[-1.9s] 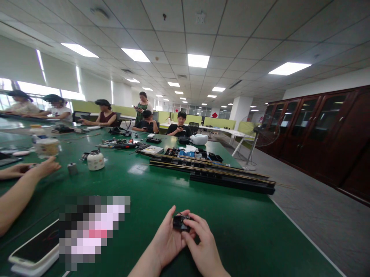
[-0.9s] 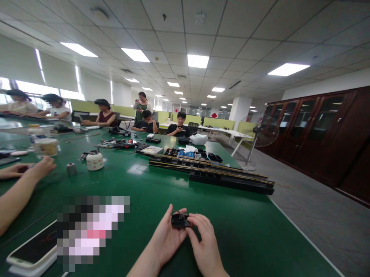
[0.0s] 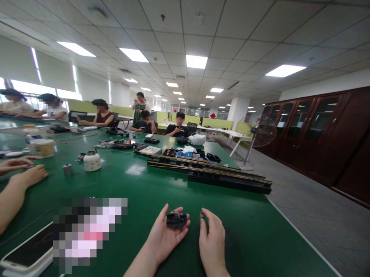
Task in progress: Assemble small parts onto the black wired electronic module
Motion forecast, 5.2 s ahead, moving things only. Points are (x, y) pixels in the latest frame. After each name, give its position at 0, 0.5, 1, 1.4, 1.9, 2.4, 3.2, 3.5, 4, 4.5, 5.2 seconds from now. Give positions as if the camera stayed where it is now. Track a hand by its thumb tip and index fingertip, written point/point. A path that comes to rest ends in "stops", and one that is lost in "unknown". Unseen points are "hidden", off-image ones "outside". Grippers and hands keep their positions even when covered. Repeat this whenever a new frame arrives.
black wired electronic module: (176, 219) (176, 219) (178, 222) (179, 224) (179, 226) (183, 229) (181, 228) stops
small gray metal part: (202, 215) (195, 219) (182, 227) stops
left hand: (172, 205)/(181, 208) (172, 205)/(181, 208) (175, 207)/(184, 212) (175, 208)/(183, 214) (176, 209)/(181, 217) (180, 217)/(182, 214) (178, 234)/(183, 221) (176, 235)/(181, 218) (175, 233)/(180, 217) stops
right hand: (202, 220)/(201, 212) (195, 223)/(195, 214) (184, 232)/(182, 224) (184, 231)/(181, 222) (184, 236)/(179, 225) (188, 237)/(183, 222) (188, 236)/(183, 225) (189, 236)/(184, 223) stops

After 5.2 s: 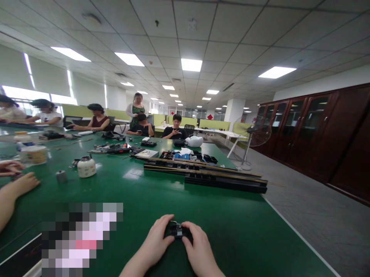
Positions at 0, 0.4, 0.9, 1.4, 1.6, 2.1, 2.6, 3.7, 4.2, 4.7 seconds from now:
small gray metal part: (179, 232) (178, 235) (181, 234) (181, 235) (181, 235) (188, 229) (198, 222) (191, 224) (181, 232) (181, 236)
right hand: (188, 239)/(181, 226) (185, 242)/(181, 226) (184, 242)/(179, 229) (185, 240)/(179, 233) (186, 240)/(179, 233) (191, 231)/(186, 223) (200, 225)/(196, 215) (193, 227)/(190, 220) (183, 235)/(179, 228) (184, 242)/(178, 234)

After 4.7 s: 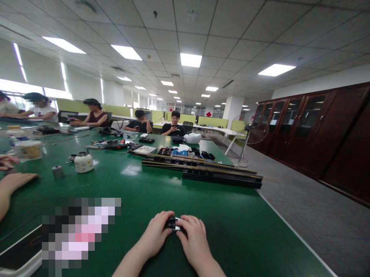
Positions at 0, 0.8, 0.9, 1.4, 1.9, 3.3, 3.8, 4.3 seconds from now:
black wired electronic module: (174, 224) (176, 216) (175, 218) (172, 219) (172, 219) (169, 216) (169, 216) (172, 221)
small gray metal part: (177, 228) (177, 219) (176, 220) (176, 221) (174, 222) (199, 211) (194, 210) (178, 223)
left hand: (170, 230)/(175, 216) (170, 206)/(177, 208) (169, 204)/(179, 210) (167, 205)/(180, 206) (169, 206)/(178, 213) (164, 203)/(174, 208) (164, 203)/(174, 207) (170, 206)/(177, 212)
right hand: (181, 233)/(175, 226) (184, 226)/(181, 211) (183, 226)/(179, 211) (182, 226)/(175, 215) (178, 230)/(174, 217) (199, 214)/(197, 205) (195, 215)/(194, 206) (179, 228)/(176, 220)

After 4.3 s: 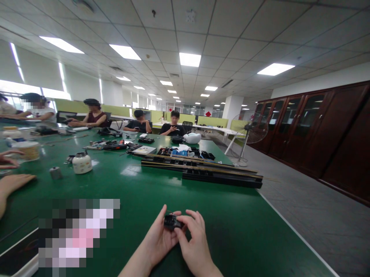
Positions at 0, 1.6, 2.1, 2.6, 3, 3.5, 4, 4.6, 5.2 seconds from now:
black wired electronic module: (172, 222) (181, 220) (182, 217) (173, 225) (171, 224) (171, 225) (168, 223) (168, 221) (167, 220)
small gray metal part: (177, 225) (180, 222) (182, 221) (174, 227) (174, 228) (175, 229) (177, 223) (195, 212) (194, 212)
right hand: (179, 229)/(176, 221) (183, 228)/(184, 213) (184, 228)/(185, 211) (180, 235)/(174, 219) (178, 236)/(173, 224) (178, 234)/(172, 225) (181, 227)/(177, 220) (195, 215)/(193, 207) (194, 214)/(193, 208)

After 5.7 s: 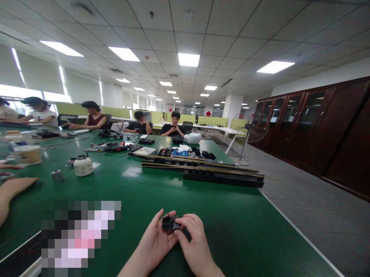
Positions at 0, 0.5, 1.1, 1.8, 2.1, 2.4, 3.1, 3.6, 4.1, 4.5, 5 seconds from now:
left hand: (167, 212)/(174, 214) (170, 214)/(176, 218) (177, 228)/(178, 219) (166, 211)/(177, 214) stops

